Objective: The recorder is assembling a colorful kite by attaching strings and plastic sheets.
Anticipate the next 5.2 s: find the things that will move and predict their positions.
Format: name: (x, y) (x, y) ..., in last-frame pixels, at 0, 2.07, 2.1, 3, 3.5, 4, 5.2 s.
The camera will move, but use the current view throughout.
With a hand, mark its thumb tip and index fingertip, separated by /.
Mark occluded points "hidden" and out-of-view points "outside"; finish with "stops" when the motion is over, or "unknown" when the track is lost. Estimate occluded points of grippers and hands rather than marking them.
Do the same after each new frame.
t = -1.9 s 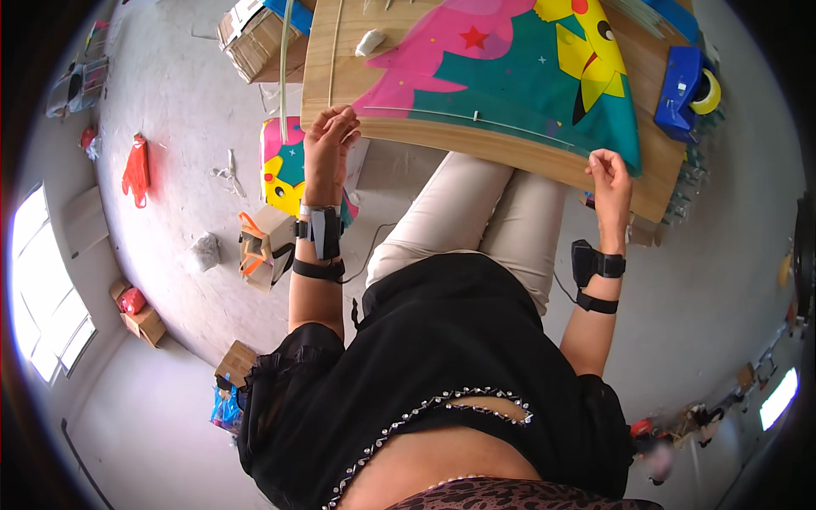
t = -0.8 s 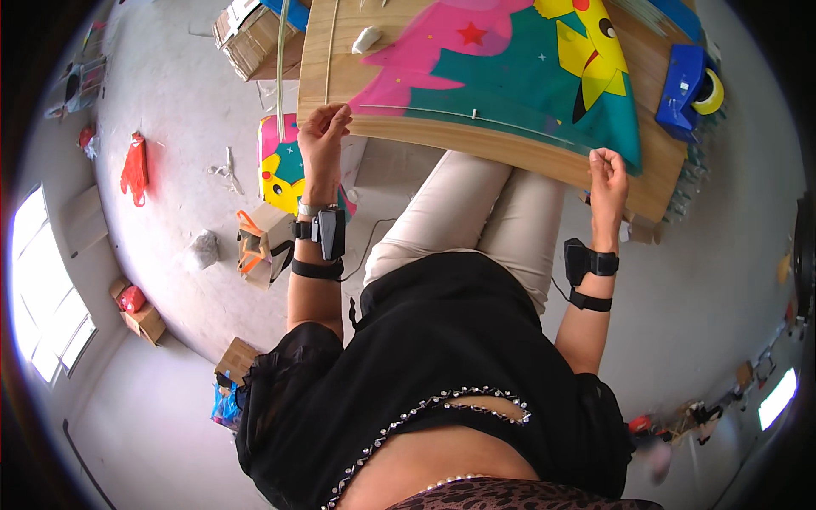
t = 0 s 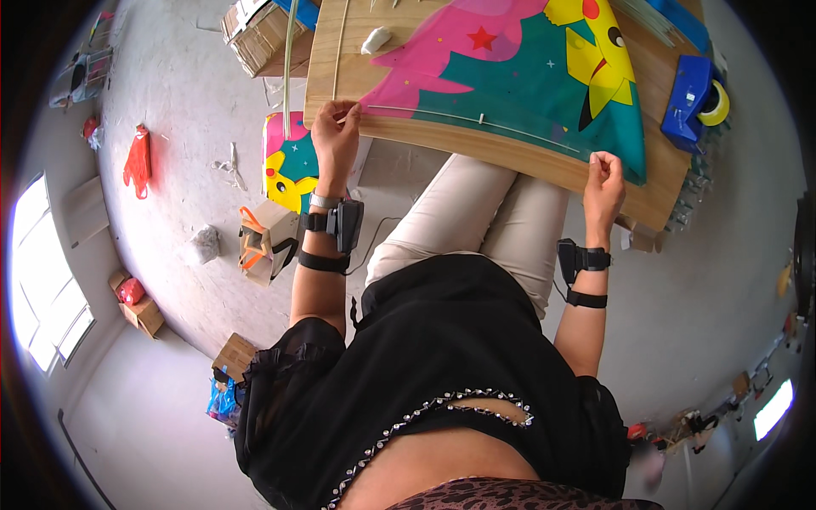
left hand: (358, 104)/(354, 103) (358, 106)/(355, 106) (358, 105)/(355, 106) (361, 104)/(354, 104) (361, 103)/(356, 104) (368, 99)/(361, 101) (385, 114)/(369, 84)
right hand: (593, 154)/(595, 157) (587, 156)/(590, 157) (587, 155)/(591, 157) (585, 153)/(589, 155) (584, 152)/(589, 154) (587, 151)/(597, 145) (563, 156)/(588, 133)

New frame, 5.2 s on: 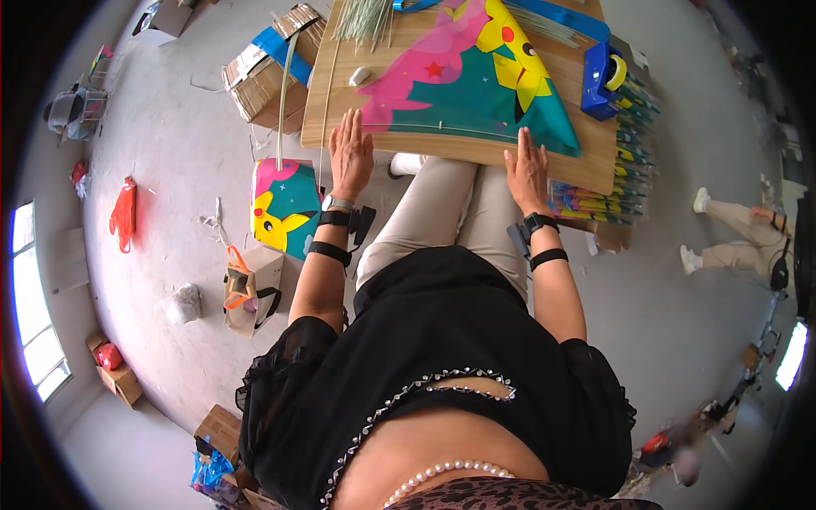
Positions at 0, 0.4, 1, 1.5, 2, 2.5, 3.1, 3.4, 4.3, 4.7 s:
left hand: (366, 136)/(353, 111) (405, 146)/(397, 114) (415, 158)/(427, 129) (342, 157)/(358, 129) (378, 151)/(383, 125) (407, 163)/(407, 126) (400, 168)/(401, 129) stops
right hand: (509, 150)/(525, 128) (486, 151)/(496, 123) (465, 158)/(455, 130) (524, 165)/(515, 140) (527, 162)/(524, 138) (615, 113)/(620, 111) (603, 98)/(600, 104) (611, 101)/(609, 105) (605, 111)/(601, 111) (601, 111)/(599, 114)

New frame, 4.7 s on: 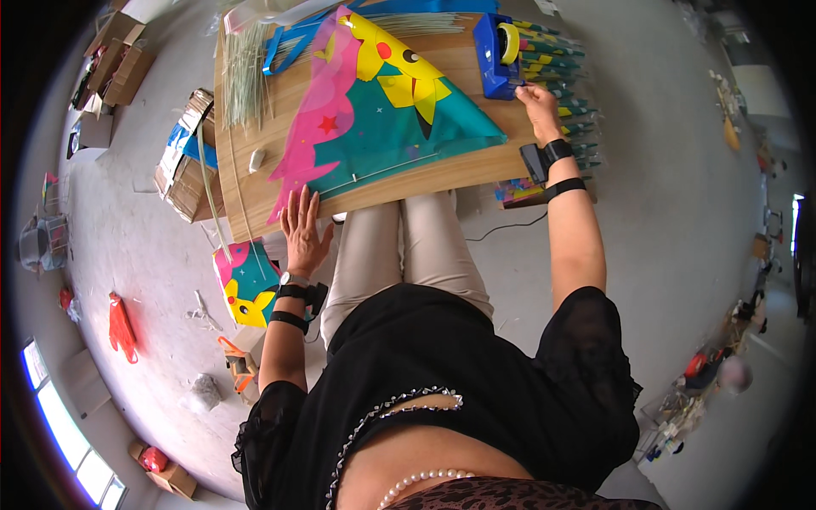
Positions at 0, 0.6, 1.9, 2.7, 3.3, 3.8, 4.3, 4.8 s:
left hand: (329, 227)/(316, 191) (336, 220)/(324, 186) (344, 215)/(330, 187) (366, 215)/(355, 192) stops
right hand: (514, 87)/(513, 90) (527, 107)/(526, 112) (398, 157)/(397, 162) (381, 162)/(379, 169) stops

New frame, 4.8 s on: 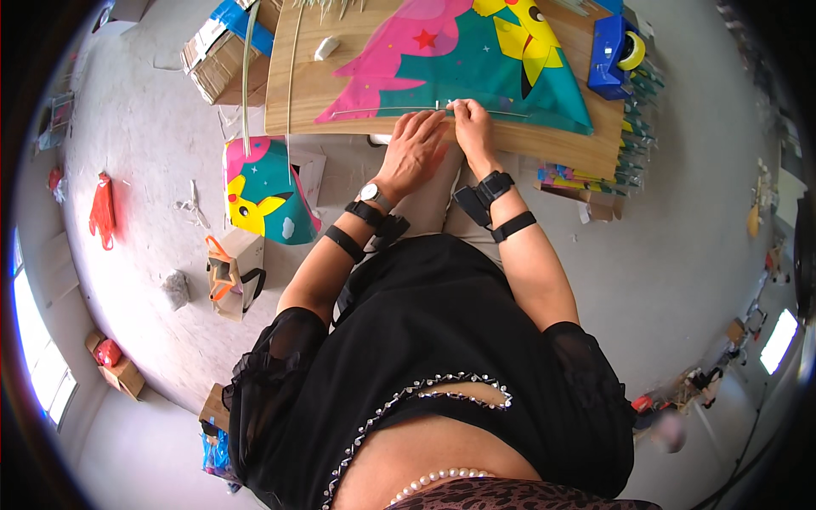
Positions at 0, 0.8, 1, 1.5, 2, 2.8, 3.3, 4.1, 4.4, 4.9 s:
left hand: (443, 148)/(447, 122) (442, 149)/(451, 120) (441, 149)/(451, 120) (440, 151)/(453, 121) (437, 151)/(451, 120) (429, 150)/(446, 119) stops
right hand: (456, 98)/(450, 106) (456, 99)/(452, 102) (459, 98)/(463, 93) (445, 101)/(468, 98) (440, 97)/(467, 93) (598, 88)/(599, 91) (613, 75)/(614, 78) (612, 75)/(608, 78) (619, 82)/(614, 83) (617, 89)/(613, 89)

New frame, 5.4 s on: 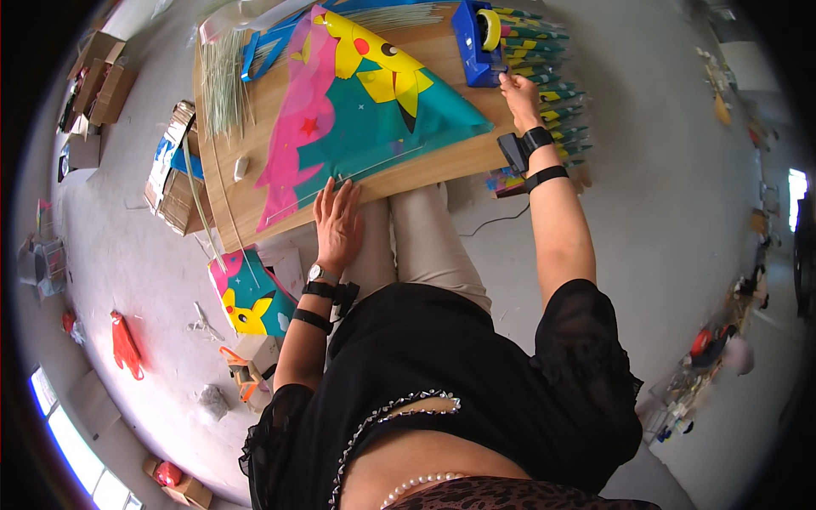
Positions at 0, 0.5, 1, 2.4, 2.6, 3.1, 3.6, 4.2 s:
left hand: (354, 217)/(357, 185) (359, 218)/(359, 187) (344, 216)/(336, 192) (347, 219)/(338, 194) (347, 219)/(338, 194) (352, 216)/(346, 191) stops
right hand: (495, 73)/(495, 79) (467, 87)/(464, 88) (356, 165)/(351, 176) (351, 169)/(346, 177) (351, 169)/(346, 177) (352, 169)/(347, 175) (353, 169)/(349, 174) (338, 173)/(354, 151)

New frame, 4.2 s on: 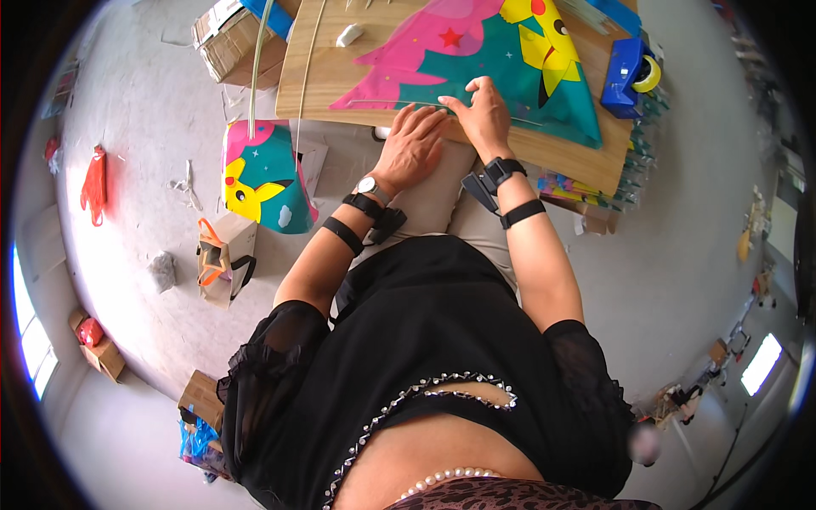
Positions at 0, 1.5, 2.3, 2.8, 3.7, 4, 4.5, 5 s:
Pikachu plastic kite sheet: (488, 65) (488, 65) (489, 45) (506, 54) (655, 107) (601, 67) (562, 11) (563, 30)
thin kite spar with white connector: (441, 106) (441, 106) (441, 106) (460, 129) hidden hidden hidden hidden
left hand: (437, 145)/(449, 120) (442, 140)/(455, 105) (449, 139)/(460, 105) (445, 131)/(457, 109) outside outside unknown
right hand: (443, 97)/(472, 87) (475, 72)/(476, 64) (471, 64)/(470, 50) (585, 9)/(593, 5) (653, 159)/(653, 154) (527, 144)/(524, 137) (506, 107)/(493, 109) (509, 100)/(498, 106)

